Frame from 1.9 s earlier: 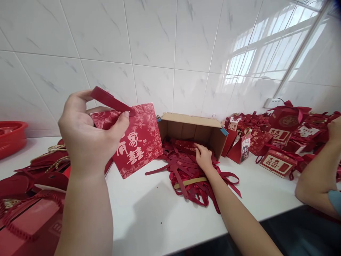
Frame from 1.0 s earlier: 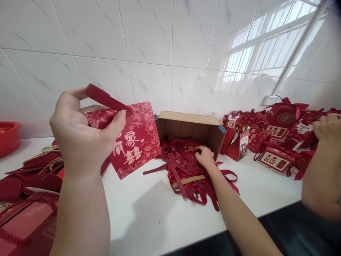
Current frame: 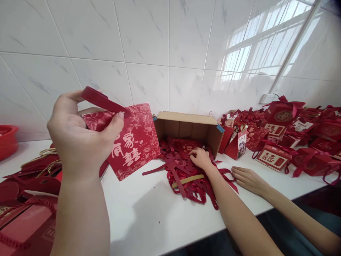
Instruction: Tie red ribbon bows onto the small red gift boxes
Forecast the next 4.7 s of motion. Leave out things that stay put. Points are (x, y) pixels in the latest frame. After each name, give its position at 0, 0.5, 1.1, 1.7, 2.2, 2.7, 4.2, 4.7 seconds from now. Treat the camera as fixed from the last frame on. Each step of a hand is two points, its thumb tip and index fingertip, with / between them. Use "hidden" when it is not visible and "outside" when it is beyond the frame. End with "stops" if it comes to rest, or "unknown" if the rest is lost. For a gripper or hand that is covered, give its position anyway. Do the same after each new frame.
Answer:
red patterned gift pouch with strap: (128, 140) (128, 139) (128, 138) (136, 146) (151, 161) (161, 162) (184, 142) (181, 145)
small gold fastener pin: hidden hidden (236, 169) (225, 137) (170, 145) (167, 143) (176, 140) hidden
left hand: (124, 119)/(97, 90) (124, 118)/(97, 91) (125, 118)/(97, 89) (134, 120)/(113, 98) (154, 134)/(138, 108) (161, 143)/(148, 113) (169, 147)/(179, 132) (174, 163)/(171, 136)
right hand: (192, 155)/(189, 155) (193, 152)/(190, 149) (235, 169)/(236, 168) (226, 143)/(231, 138) (175, 152)/(172, 153) (171, 145)/(169, 146) (173, 147)/(179, 143) (171, 148)/(181, 142)

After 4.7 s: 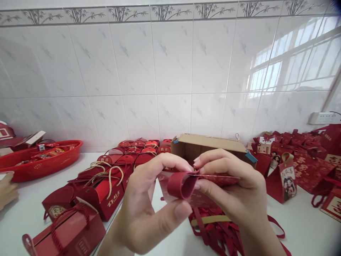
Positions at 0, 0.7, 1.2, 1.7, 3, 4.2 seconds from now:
red patterned gift pouch with strap: (202, 183) (193, 176) (196, 177) (205, 178) (190, 180) (174, 195)
left hand: (194, 208)/(192, 174) (179, 176)/(190, 186) (189, 188)/(204, 193) (197, 219)/(198, 175) (178, 206)/(188, 193) (183, 167)/(181, 164)
right hand: (193, 183)/(203, 179) (192, 191)/(191, 196) (195, 188)/(196, 193) (193, 174)/(195, 173) (191, 189)/(186, 184) (175, 180)/(178, 174)

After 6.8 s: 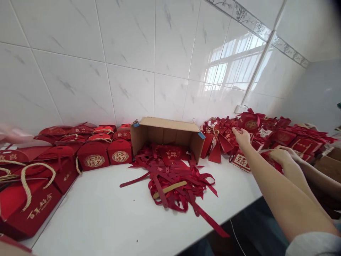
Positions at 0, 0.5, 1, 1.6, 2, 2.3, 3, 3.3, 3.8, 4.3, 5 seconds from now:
small red gift box with red cord handle: (12, 247) (12, 247) (12, 247) outside (132, 181) (134, 173) (134, 174) (133, 175) (132, 178) (131, 175) (131, 175)
red satin ribbon: hidden hidden hidden hidden hidden hidden hidden hidden (182, 134) (161, 135) (147, 125)
right hand: (232, 127)/(237, 126) (184, 142)/(181, 138) (176, 165)/(173, 161) (177, 165)/(174, 165) (178, 159)/(176, 160) (164, 170)/(164, 172) (164, 178)/(163, 182) (167, 183)/(165, 185) (198, 113)/(204, 108) (163, 131)/(154, 116) (180, 121)/(175, 113)

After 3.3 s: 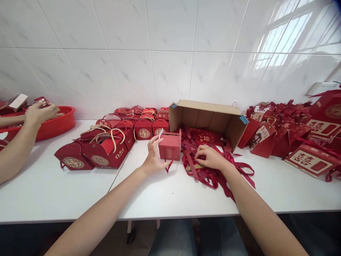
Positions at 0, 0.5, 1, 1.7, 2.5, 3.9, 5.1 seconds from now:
red satin ribbon: hidden (220, 109) (199, 106) (186, 98) (204, 143) (206, 178) (202, 171)
left hand: (172, 160)/(162, 140) (164, 156)/(160, 141) (188, 104)/(189, 113) (161, 104)/(162, 113) (175, 187)/(179, 194) (172, 138)/(175, 137) (169, 121)/(168, 124)
right hand: (198, 159)/(195, 160) (243, 83)/(254, 76) (201, 102)/(195, 86) (219, 97)/(213, 88) (218, 99)/(219, 95) (183, 133)/(183, 135) (176, 120)/(178, 125)

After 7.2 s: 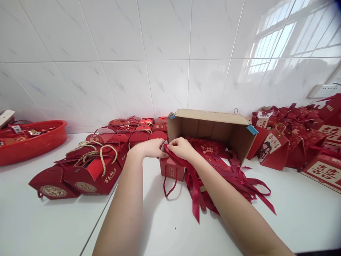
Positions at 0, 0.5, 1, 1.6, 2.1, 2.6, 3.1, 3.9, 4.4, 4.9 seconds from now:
red satin ribbon: (191, 171) (191, 170) (191, 167) (181, 151) (180, 151) (177, 149) (172, 152) stops
left hand: (168, 156)/(163, 151) (167, 146)/(164, 149) (135, 108)/(135, 114) (167, 147)/(165, 142) (161, 148)/(164, 145) (159, 150)/(164, 145) (167, 155)/(168, 151) (153, 151)/(148, 154) (147, 142)/(143, 145) (145, 121)/(137, 119)
right hand: (168, 148)/(167, 151) (167, 147)/(167, 153) (179, 134)/(177, 136) (183, 151)/(184, 148) (181, 151)/(181, 151) (180, 151)/(181, 151) (177, 156)/(176, 155) (192, 144)/(207, 147) (202, 120)/(199, 126) (213, 109)/(207, 115)

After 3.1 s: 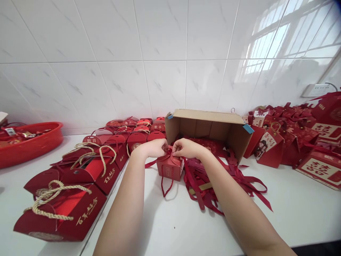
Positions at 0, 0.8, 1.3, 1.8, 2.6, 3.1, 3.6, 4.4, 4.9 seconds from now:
small red gift box with red cord handle: (170, 165) (170, 165) (170, 165) (170, 165) (170, 165) (170, 165) (170, 165) (164, 177) (169, 178)
left hand: (165, 156)/(166, 152) (151, 152)/(146, 155) (145, 143)/(141, 146) (143, 122)/(134, 121) (156, 115)/(154, 110) (155, 117)/(153, 110) (151, 115)/(150, 109) (134, 115)/(131, 108) (158, 116)/(153, 114)
right hand: (175, 156)/(174, 156) (190, 144)/(204, 147) (199, 120)/(196, 126) (210, 110)/(203, 116) (199, 114)/(194, 107) (194, 120)/(189, 115) (193, 120)/(190, 115) (194, 119)/(192, 114) (195, 119)/(193, 112)

